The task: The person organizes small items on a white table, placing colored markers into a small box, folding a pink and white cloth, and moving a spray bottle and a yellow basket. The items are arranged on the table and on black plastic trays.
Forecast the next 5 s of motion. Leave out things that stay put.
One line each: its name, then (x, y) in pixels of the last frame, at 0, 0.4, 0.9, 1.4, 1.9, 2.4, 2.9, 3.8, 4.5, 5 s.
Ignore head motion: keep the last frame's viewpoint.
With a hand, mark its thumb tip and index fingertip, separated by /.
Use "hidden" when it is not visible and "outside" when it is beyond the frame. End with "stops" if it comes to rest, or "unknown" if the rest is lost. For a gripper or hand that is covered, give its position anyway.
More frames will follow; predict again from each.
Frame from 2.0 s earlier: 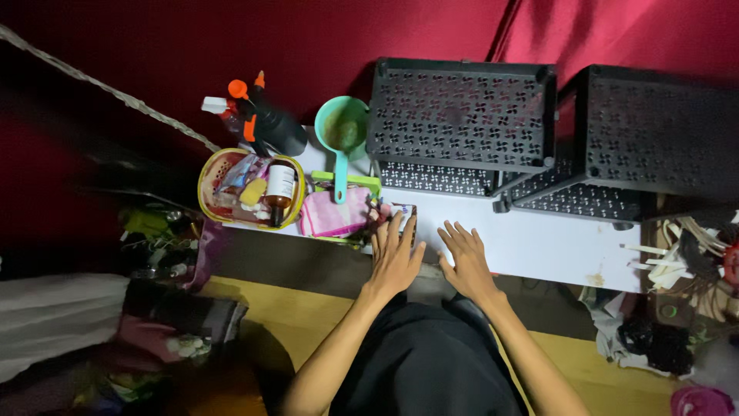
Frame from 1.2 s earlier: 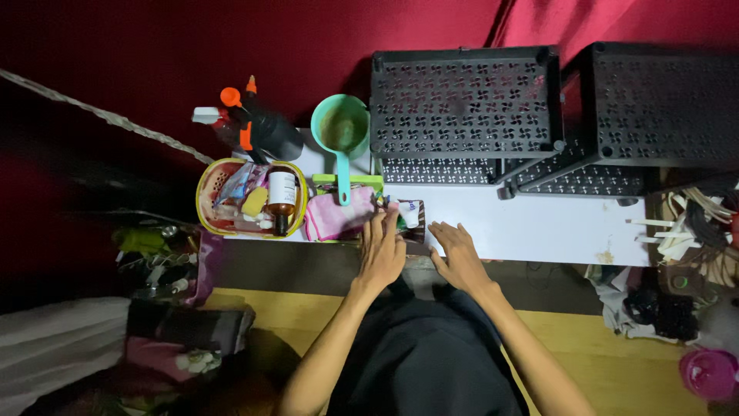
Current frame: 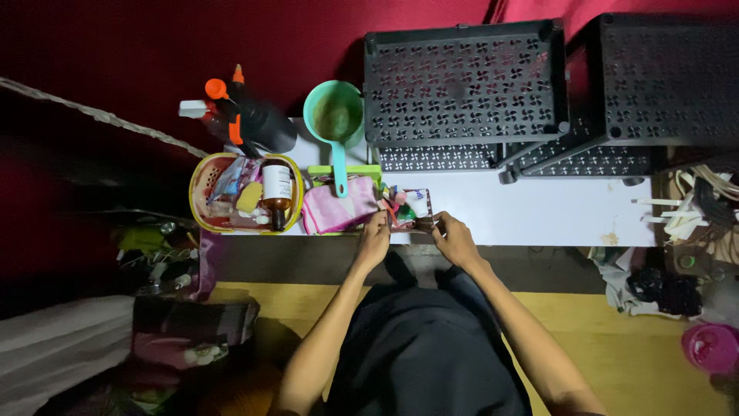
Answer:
brown toothbrush holder: (411, 211) (437, 213) (488, 219) (525, 224) (548, 229) (546, 229) (491, 216) (491, 220) (504, 209) (504, 209)
gray toothbrush: hidden hidden hidden hidden hidden hidden (494, 229) (486, 237) (547, 226) (562, 208)
left hand: (385, 225)/(387, 214) (407, 230)/(410, 216) (449, 233)/(455, 219) (478, 233)/(482, 220) (500, 238)/(504, 224) (508, 239)/(501, 227) (455, 226)/(453, 216) (459, 254)/(472, 242) (565, 221)/(554, 209) (550, 216)/(545, 195)
right hand: (435, 229)/(436, 221) (458, 231)/(460, 222) (508, 236)/(509, 228) (546, 239)/(545, 234) (571, 243)/(568, 236) (572, 244)/(568, 236) (520, 232)/(516, 225) (510, 241)/(514, 228) (540, 251)/(531, 248) (567, 239)/(556, 235)

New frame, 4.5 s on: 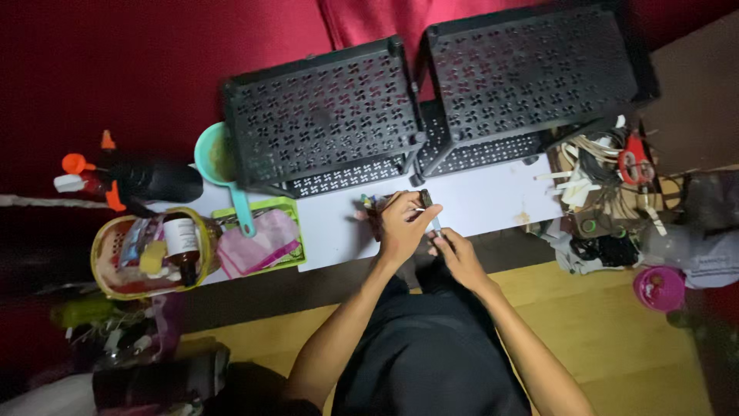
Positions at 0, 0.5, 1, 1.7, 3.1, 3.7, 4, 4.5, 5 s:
gray toothbrush: (432, 216) (459, 192) (452, 179) (450, 171) (441, 167) stops
light pink toothbrush: hidden hidden hidden hidden hidden (379, 214) (375, 214) (383, 214) (425, 210)
left hand: (437, 211)/(427, 201) (438, 205)/(432, 187) (426, 204)/(424, 192) (425, 203)/(424, 192) (367, 206)/(368, 193) (369, 214)/(365, 205) (369, 215)/(361, 211) (360, 192)/(352, 191) (409, 192)/(405, 183)
right hand: (437, 240)/(431, 238) (469, 220)/(461, 219) (463, 189)/(453, 191) (452, 183)/(450, 179) (431, 201)/(428, 194) (386, 228)/(385, 219) (384, 232)/(383, 212) (394, 233)/(391, 224) (443, 236)/(435, 231)

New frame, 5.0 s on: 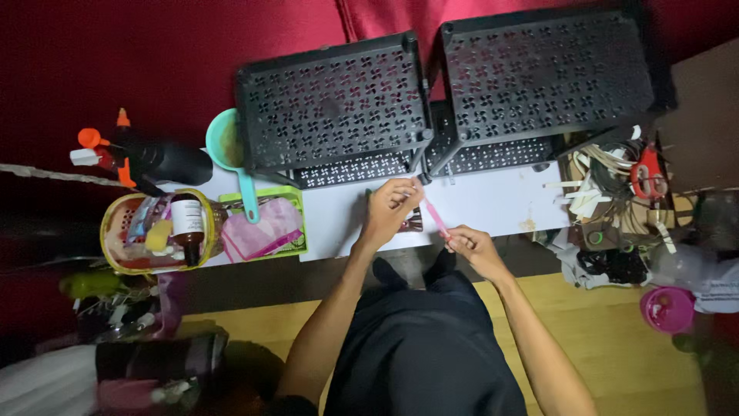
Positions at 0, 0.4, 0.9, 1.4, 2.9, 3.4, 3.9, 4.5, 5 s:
light pink toothbrush: (434, 214) (471, 196) (463, 178) (462, 173) (465, 165) stops
hot pink toothbrush: (388, 205) (388, 205) (388, 205) (388, 205) (388, 205) (381, 204) (387, 204) (407, 210) (458, 204)
left hand: (419, 197)/(416, 187) (414, 196)/(415, 187) (410, 194)/(410, 185) (408, 193)/(407, 185) (378, 206)/(373, 195) (388, 205)/(375, 203) (380, 187)/(371, 180) (392, 179)/(385, 179) (422, 184)/(419, 174)
right hand: (450, 242)/(443, 236) (481, 231)/(477, 224) (468, 196)/(463, 193) (467, 185)/(465, 181) (416, 216)/(411, 210) (402, 220)/(398, 210) (401, 220)/(400, 209) (428, 240)/(425, 230) (465, 241)/(463, 237)

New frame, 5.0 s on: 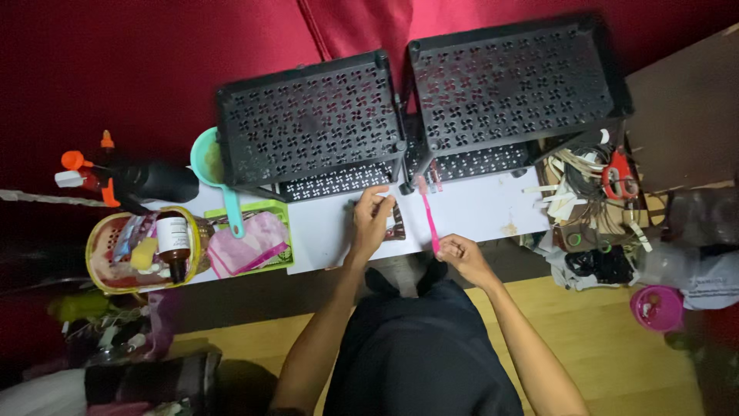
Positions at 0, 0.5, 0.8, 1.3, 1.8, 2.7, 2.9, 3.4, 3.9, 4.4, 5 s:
hot pink toothbrush: (430, 217) (456, 187) (452, 180) (453, 175) (453, 176) (451, 169) stops
blue toothbrush: hidden hidden hidden hidden hidden (356, 205) (359, 210) (354, 206) (392, 211) (474, 198) (475, 169)
left hand: (391, 199)/(389, 190) (382, 202)/(371, 190) (377, 201)/(366, 190) (377, 203)/(369, 192) (378, 202)/(370, 192) (363, 211)/(353, 195) (363, 210)/(358, 201) (344, 199)/(344, 190) (368, 192)/(373, 183) (409, 197)/(410, 190) (415, 193)/(414, 186)
right hand: (439, 254)/(438, 250) (461, 212)/(459, 211) (457, 197)/(455, 196) (459, 189)/(459, 185) (458, 185)/(457, 181) (403, 208)/(399, 200) (387, 214)/(383, 203) (382, 220)/(379, 203) (421, 238)/(417, 240) (482, 234)/(475, 231) (474, 188)/(468, 188)

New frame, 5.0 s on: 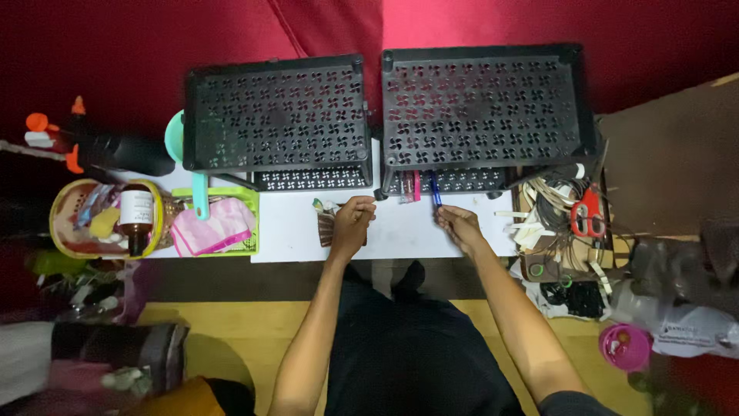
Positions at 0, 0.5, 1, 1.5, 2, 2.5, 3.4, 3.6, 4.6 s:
yellow and white toothbrush: hidden hidden hidden hidden (332, 215) (326, 209) (338, 219) (357, 224) (445, 186)
left hand: (371, 209)/(373, 201) (367, 213)/(370, 205) (349, 211)/(352, 204) (328, 213)/(333, 205) (319, 216)/(314, 201) (327, 210)/(317, 202) (313, 198)/(314, 185) (333, 207)/(335, 187) (368, 212)/(371, 202)
right hand: (442, 210)/(437, 209) (434, 199)/(433, 201) (435, 198)/(436, 200) (440, 207)/(441, 206) (365, 217)/(365, 213) (336, 233)/(338, 227) (358, 243)/(356, 245) (378, 256)/(374, 255) (447, 207)/(444, 205)

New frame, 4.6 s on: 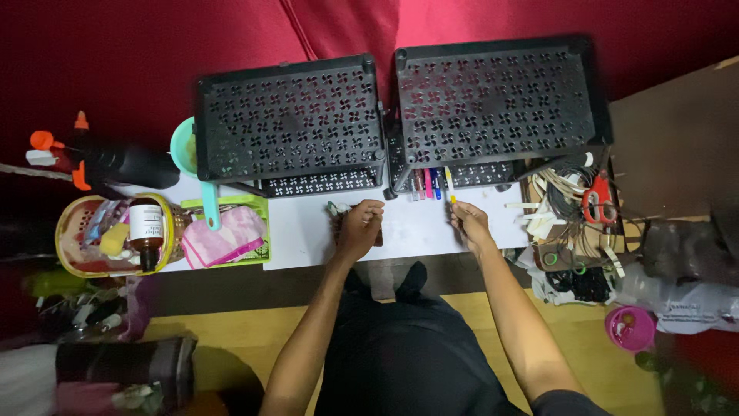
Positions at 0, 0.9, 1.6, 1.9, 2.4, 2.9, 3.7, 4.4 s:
green toothbrush: (334, 211) (334, 211) (334, 211) (328, 213) (322, 223) (351, 226) (464, 202) (456, 183)
left hand: (379, 216)/(381, 206) (376, 218)/(377, 208) (323, 219)/(322, 209) (325, 217)/(320, 196) (317, 209)/(311, 200) (331, 199)/(332, 195) (376, 211)/(377, 202) (373, 210)/(374, 201)
right hand: (454, 205)/(451, 203) (450, 195)/(449, 194) (389, 217)/(387, 212) (348, 221)/(345, 215) (341, 235)/(340, 218) (370, 252)/(370, 246) (472, 229)/(470, 229) (461, 195)/(457, 196)

